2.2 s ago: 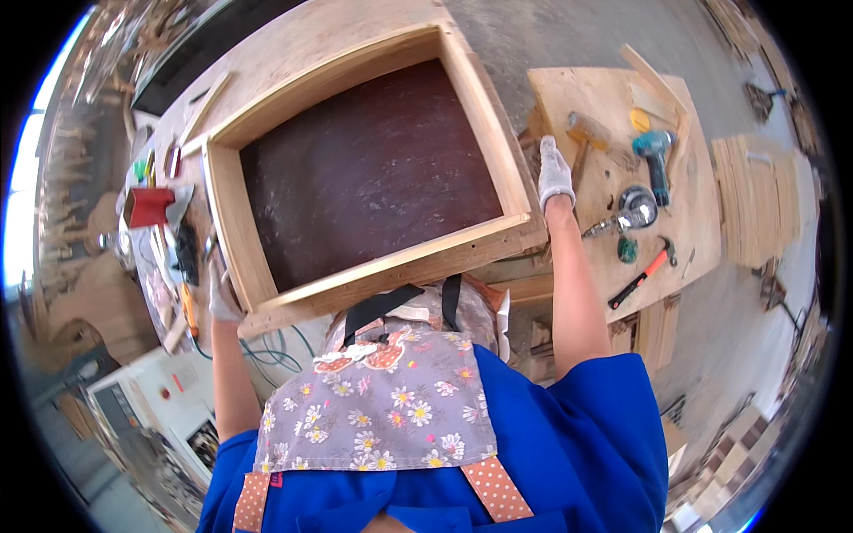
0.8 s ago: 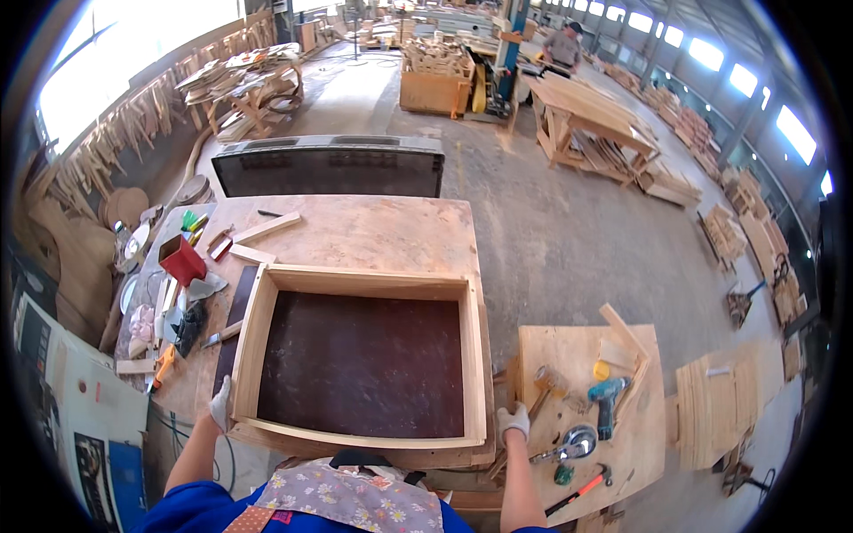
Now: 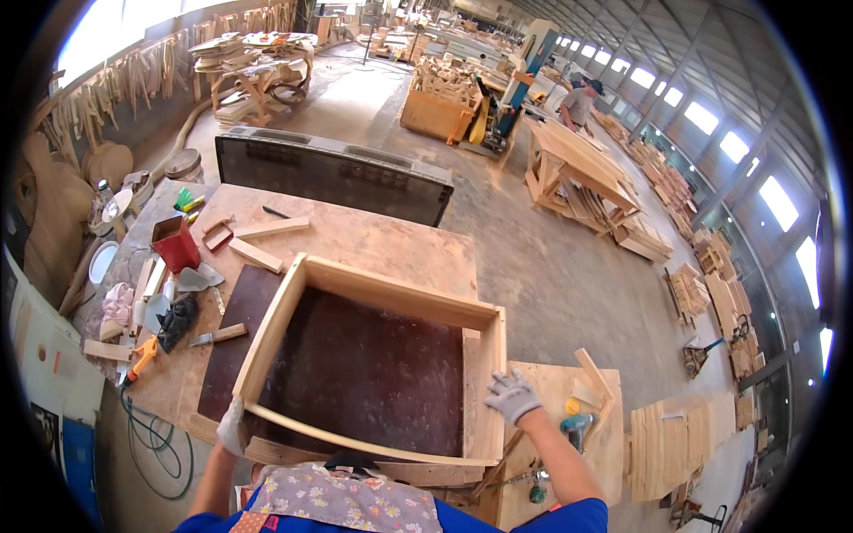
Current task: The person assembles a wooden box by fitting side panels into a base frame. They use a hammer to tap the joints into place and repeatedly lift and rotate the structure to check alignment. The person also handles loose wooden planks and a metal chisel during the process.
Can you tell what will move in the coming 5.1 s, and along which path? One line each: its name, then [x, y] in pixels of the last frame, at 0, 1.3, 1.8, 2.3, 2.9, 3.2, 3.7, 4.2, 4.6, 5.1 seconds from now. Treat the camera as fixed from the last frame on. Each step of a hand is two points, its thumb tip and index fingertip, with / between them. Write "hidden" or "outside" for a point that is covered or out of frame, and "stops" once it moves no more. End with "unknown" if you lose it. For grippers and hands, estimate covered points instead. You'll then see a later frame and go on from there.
rectangular wooden box frame: [376, 360] [393, 352] [396, 356] [398, 361] [395, 364] [393, 365] [393, 367] [376, 365] [379, 362] [398, 377]
left hand: [239, 398]/[253, 393] [311, 396]/[303, 359] [314, 406]/[305, 370] [321, 395]/[316, 375] [306, 390]/[303, 376] [301, 391]/[300, 376] [306, 384]/[303, 378] [300, 370]/[300, 374] [298, 371]/[293, 371] [308, 373]/[300, 374]
right hand: [494, 404]/[490, 401] [464, 434]/[481, 426] [470, 440]/[487, 429] [464, 430]/[474, 428] [463, 429]/[471, 430] [461, 428]/[470, 430] [490, 438]/[484, 441] [481, 441]/[469, 447] [484, 440]/[472, 445] [463, 412]/[477, 403]

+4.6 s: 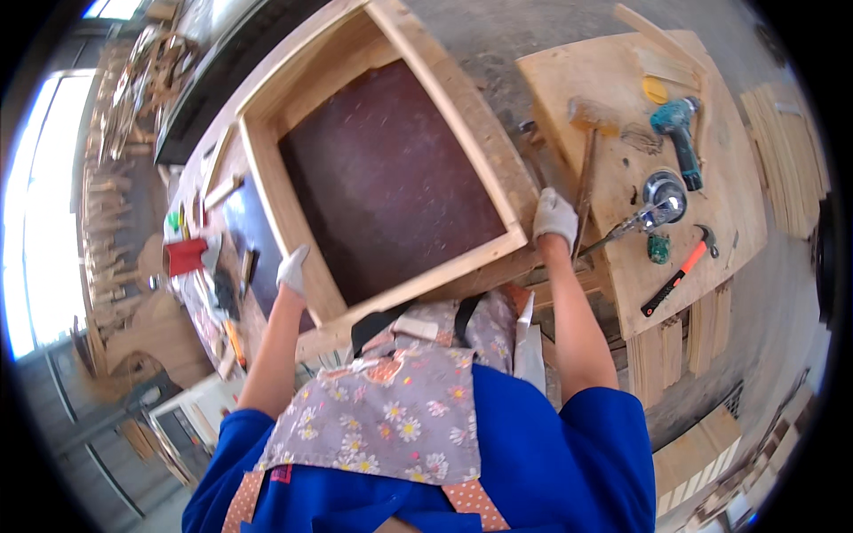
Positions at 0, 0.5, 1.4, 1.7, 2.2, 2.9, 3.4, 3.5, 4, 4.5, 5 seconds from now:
rectangular wooden box frame: [380, 167] [382, 176] [369, 172] [370, 169] [368, 152] [365, 149] [291, 164] [284, 174] [330, 197] [346, 204] [354, 205]
left hand: [305, 245]/[309, 246] [315, 239]/[316, 243] [330, 234]/[327, 237] [333, 233]/[329, 236] [327, 237]/[333, 233] [293, 279]/[297, 276] [302, 263]/[328, 258] [292, 253]/[305, 244] [277, 270]/[269, 254] [286, 278]/[273, 256] [288, 276]/[278, 259]
right hand: [550, 189]/[546, 199] [479, 171]/[501, 146] [507, 169]/[515, 151] [510, 172]/[518, 155] [514, 160]/[525, 128] [508, 165]/[501, 165] [412, 164]/[410, 160] [380, 212]/[378, 194] [428, 266]/[417, 245] [480, 269]/[477, 244] [482, 258]/[480, 232]

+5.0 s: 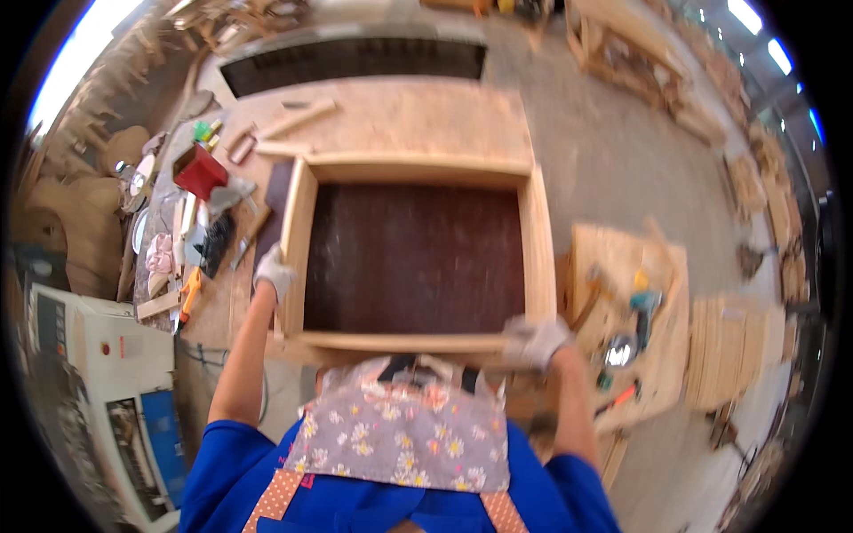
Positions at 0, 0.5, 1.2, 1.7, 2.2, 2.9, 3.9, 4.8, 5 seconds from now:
rectangular wooden box frame: [416, 253] [412, 255] [388, 251] [400, 249] [421, 254] [410, 259] [418, 204] [440, 238] [438, 238]
left hand: [289, 274]/[286, 252] [259, 242]/[265, 245] [270, 246]/[278, 256] [271, 246]/[281, 257] [250, 252]/[263, 263] [266, 265]/[273, 278] [369, 252]/[353, 233] [354, 254]/[352, 232] [356, 254]/[353, 232]
right hand: [514, 339]/[514, 321] [552, 309]/[549, 310] [543, 307]/[529, 316] [546, 308]/[536, 313] [522, 272]/[544, 258] [533, 282]/[549, 264] [455, 312]/[458, 301] [500, 345]/[494, 329] [507, 339]/[502, 324]

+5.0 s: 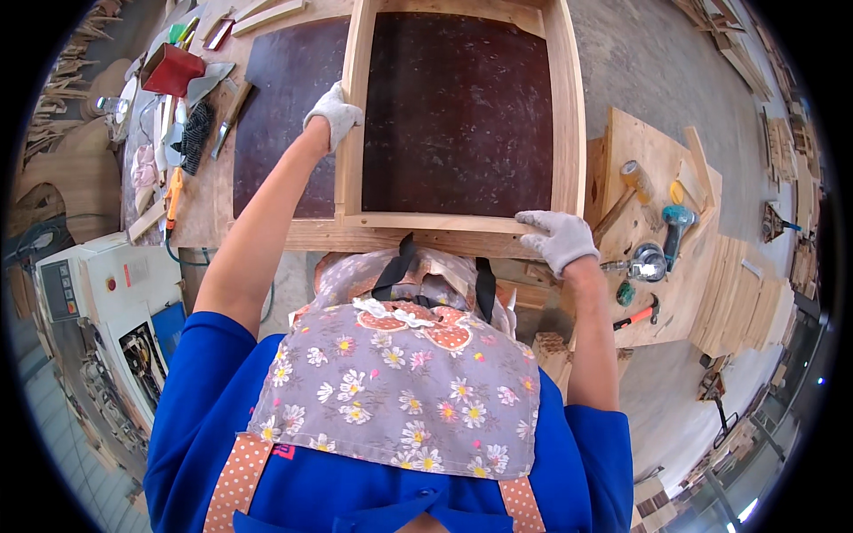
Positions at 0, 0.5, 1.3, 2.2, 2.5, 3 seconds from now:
left hand: [358, 118]/[355, 95] [355, 113]/[353, 91] [354, 190]/[355, 158] [371, 223]/[360, 187] [370, 223]/[360, 190] [367, 223]/[351, 179]
right hand: [533, 230]/[528, 212] [556, 193]/[575, 185] [572, 195]/[579, 187] [577, 187]/[583, 187] [594, 187]/[582, 192] [611, 193]/[589, 187]

